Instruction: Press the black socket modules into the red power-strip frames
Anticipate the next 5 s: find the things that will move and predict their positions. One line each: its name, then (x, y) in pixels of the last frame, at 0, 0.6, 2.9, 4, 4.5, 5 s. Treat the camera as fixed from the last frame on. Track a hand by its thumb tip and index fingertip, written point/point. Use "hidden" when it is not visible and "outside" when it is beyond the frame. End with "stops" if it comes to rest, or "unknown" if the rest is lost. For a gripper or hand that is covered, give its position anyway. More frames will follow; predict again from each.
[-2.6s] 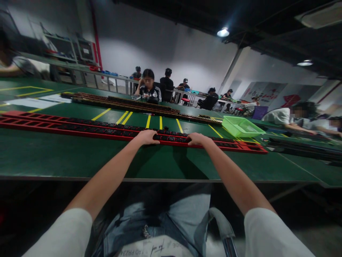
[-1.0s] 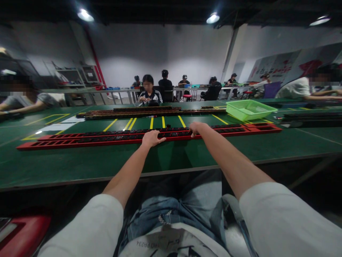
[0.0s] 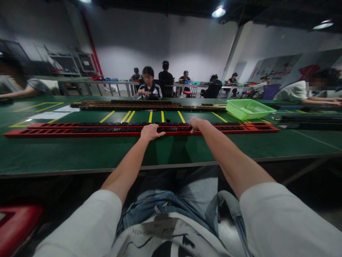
long red power-strip frame with black socket modules: (155, 131) (155, 131) (191, 141) (189, 136) (186, 135) (186, 135)
left hand: (165, 133)/(158, 130) (165, 133)/(158, 130) (127, 143)/(128, 139) (139, 138)/(139, 133) (141, 137)/(145, 133) (140, 135)/(144, 135)
right hand: (192, 134)/(189, 129) (192, 134)/(189, 129) (227, 147)/(221, 137) (215, 128)/(211, 126) (152, 137)/(151, 135) (152, 138)/(150, 133)

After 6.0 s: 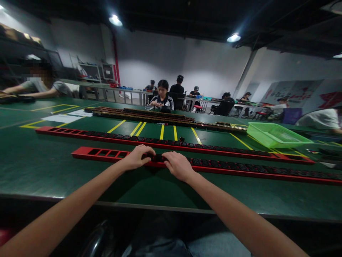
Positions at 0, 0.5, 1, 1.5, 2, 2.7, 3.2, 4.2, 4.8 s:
left hand: (149, 159)/(154, 156) (151, 161)/(156, 153) (157, 159)/(159, 155) (156, 160)/(159, 154) (152, 159)/(154, 157) (154, 155)/(154, 155) (153, 155)/(154, 155) (150, 154)/(154, 154) (151, 154)/(154, 154)

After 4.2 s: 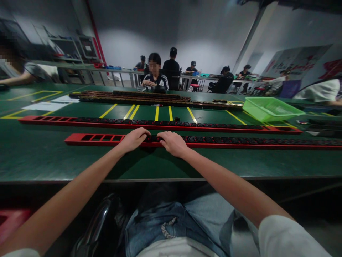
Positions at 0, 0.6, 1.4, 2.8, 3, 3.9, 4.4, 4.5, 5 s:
left hand: (146, 135)/(150, 135) (147, 135)/(151, 135) (150, 137)/(151, 136) (167, 137)/(164, 141) (166, 138)/(165, 140) (165, 138)/(164, 140) stops
right hand: (160, 141)/(156, 136) (160, 141)/(157, 138) (160, 141)/(156, 139) (171, 142)/(166, 139) stops

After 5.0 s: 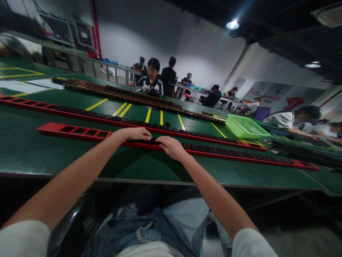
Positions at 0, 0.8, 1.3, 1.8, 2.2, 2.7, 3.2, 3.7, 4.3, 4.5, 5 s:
long red power-strip frame with black socket modules: (194, 149) (195, 149) (188, 149) (187, 149) (187, 150) (187, 150) (187, 150) (187, 150) (182, 150) stops
left hand: (151, 139)/(151, 142) (154, 138)/(148, 142) (154, 138)/(148, 141) (155, 140)/(148, 143) (155, 140)/(150, 143) (155, 140)/(150, 143) (155, 140)/(150, 143) (155, 139)/(150, 142) (157, 140)/(155, 141) stops
right hand: (160, 145)/(154, 141) (166, 150)/(165, 140) (160, 149)/(159, 137) (161, 150)/(156, 137) (161, 149)/(154, 142) (161, 150)/(155, 143) (161, 150)/(157, 141) (165, 152)/(164, 140) (161, 151)/(159, 139) (159, 151)/(156, 141) (160, 149)/(154, 144)

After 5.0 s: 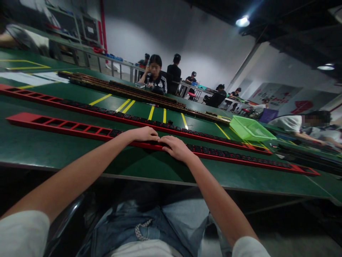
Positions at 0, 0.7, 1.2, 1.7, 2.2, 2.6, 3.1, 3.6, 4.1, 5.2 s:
long red power-strip frame with black socket modules: (185, 151) (184, 150) (185, 149) (183, 149) (179, 147) (170, 147) stops
left hand: (160, 139)/(155, 143) (160, 139)/(155, 142) (160, 139)/(155, 143) (161, 151)/(164, 138) (158, 147)/(164, 135) (138, 145)/(146, 135) (143, 148)/(147, 137) (143, 149)/(147, 137) (146, 152)/(151, 141) (152, 156)/(157, 143)
right hand: (162, 148)/(156, 142) (165, 149)/(164, 140) (185, 155)/(185, 144) (186, 154)/(189, 144) (185, 151)/(187, 142) (169, 151)/(172, 141) (171, 152)/(172, 141) (171, 152)/(171, 141) (171, 154)/(172, 142) (170, 155)/(171, 143)

